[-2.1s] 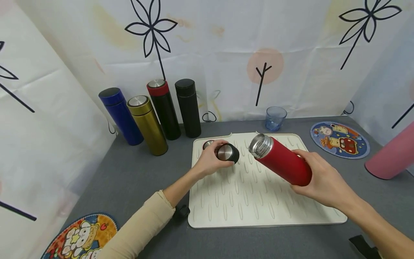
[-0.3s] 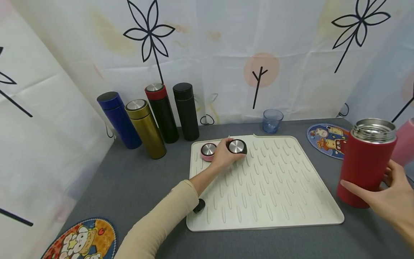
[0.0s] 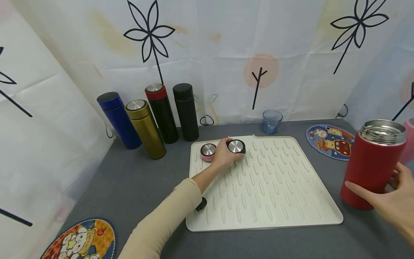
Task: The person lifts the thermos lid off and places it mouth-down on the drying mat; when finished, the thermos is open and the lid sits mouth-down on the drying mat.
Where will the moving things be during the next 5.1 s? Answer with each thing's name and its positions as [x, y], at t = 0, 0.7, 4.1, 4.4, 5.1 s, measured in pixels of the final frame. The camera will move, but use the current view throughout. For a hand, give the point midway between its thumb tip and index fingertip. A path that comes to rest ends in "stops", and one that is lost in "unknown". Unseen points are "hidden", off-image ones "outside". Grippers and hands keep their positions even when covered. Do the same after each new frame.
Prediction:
red thermos body: [373, 165] [388, 169] [377, 187] stops
black lid with steel top: [236, 147] [236, 148] [228, 146] stops
left hand: [238, 147] [237, 147] [144, 133] [144, 131] [146, 129]
right hand: [371, 170] [387, 173] unknown

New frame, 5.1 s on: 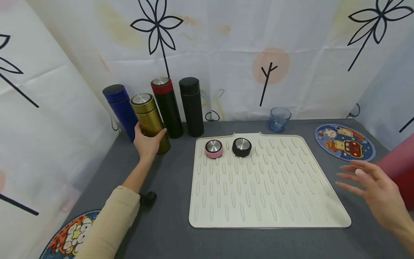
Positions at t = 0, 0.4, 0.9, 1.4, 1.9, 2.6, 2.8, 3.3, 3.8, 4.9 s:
gold thermos body: [153, 127] [164, 127] [189, 139] [204, 150] [207, 161] stops
gold lid with steel top: [142, 102] [166, 106] [206, 124] [228, 142] [241, 155] [240, 158] [238, 156] [241, 159] stops
left hand: [151, 123] [163, 126] [188, 139] [202, 152] [209, 161] stops
right hand: [353, 167] [324, 162] [290, 160] [263, 152] [242, 150] [238, 159] [239, 152] [241, 153] [241, 159] [243, 152]

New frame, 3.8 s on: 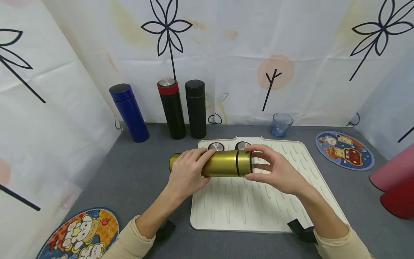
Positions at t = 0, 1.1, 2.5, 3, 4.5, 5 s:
gold thermos body: [210, 164] [209, 165] [209, 164] [210, 164] [184, 141] [152, 139]
gold lid with steel top: [245, 163] [245, 165] [247, 164] [248, 164] [262, 155] [269, 154]
left hand: [211, 164] [211, 164] [211, 164] [211, 164] [183, 143] [152, 138]
right hand: [245, 162] [247, 154] [245, 162] [246, 167] [262, 153] [269, 152]

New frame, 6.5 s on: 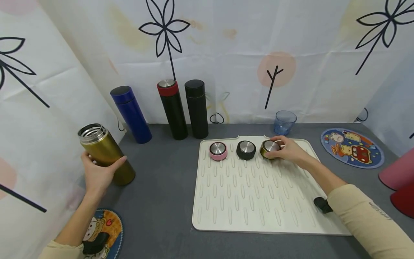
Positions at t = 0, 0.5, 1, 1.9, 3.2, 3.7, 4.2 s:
gold thermos body: [107, 154] [96, 158] stops
left hand: [106, 152] [95, 156] [93, 158] [87, 159] [138, 132] [130, 120] [122, 103]
right hand: [268, 147] [268, 146] [268, 147] [271, 143] [289, 142] [293, 149] [292, 153]

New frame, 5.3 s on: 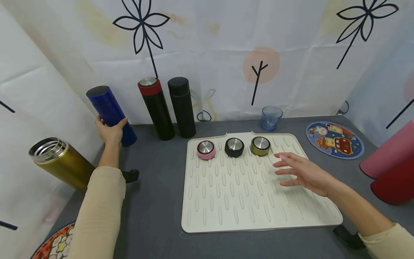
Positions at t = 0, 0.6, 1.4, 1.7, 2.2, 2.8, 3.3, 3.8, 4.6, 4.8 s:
blue thermos body: [115, 119] [116, 114] [144, 137] [157, 148] [180, 170] [195, 184] [190, 190] [186, 198] stops
blue lid with dark top: [100, 94] [90, 90] [131, 108] [159, 125] [202, 155] [223, 173] [224, 175] [222, 181] [226, 176] [225, 180]
left hand: [110, 115] [112, 110] [144, 135] [157, 147] [183, 173] [198, 185] [197, 188] [193, 192] [197, 190] [197, 192]
right hand: [279, 157] [275, 157] [274, 158] [271, 159] [256, 157] [226, 162] [223, 170] [224, 178] [224, 171] [224, 177]

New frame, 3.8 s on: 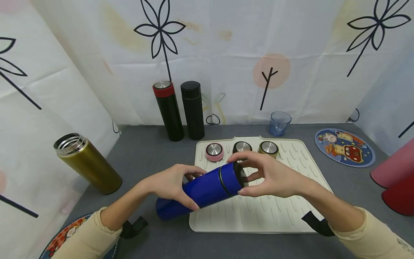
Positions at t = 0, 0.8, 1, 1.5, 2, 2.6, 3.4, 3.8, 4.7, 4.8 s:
blue thermos body: [197, 195] [197, 193] [197, 195] [197, 192] [196, 195] [196, 192] [196, 188] [194, 191] [181, 157] [176, 153]
blue lid with dark top: [234, 178] [237, 174] [235, 177] [235, 172] [235, 175] [233, 172] [235, 165] [237, 171] [246, 164] [246, 165]
left hand: [203, 190] [206, 189] [206, 191] [206, 188] [204, 191] [204, 188] [200, 185] [199, 188] [180, 154] [176, 150]
right hand: [234, 177] [234, 170] [234, 176] [230, 165] [232, 174] [230, 167] [231, 166] [234, 173] [244, 164] [243, 164]

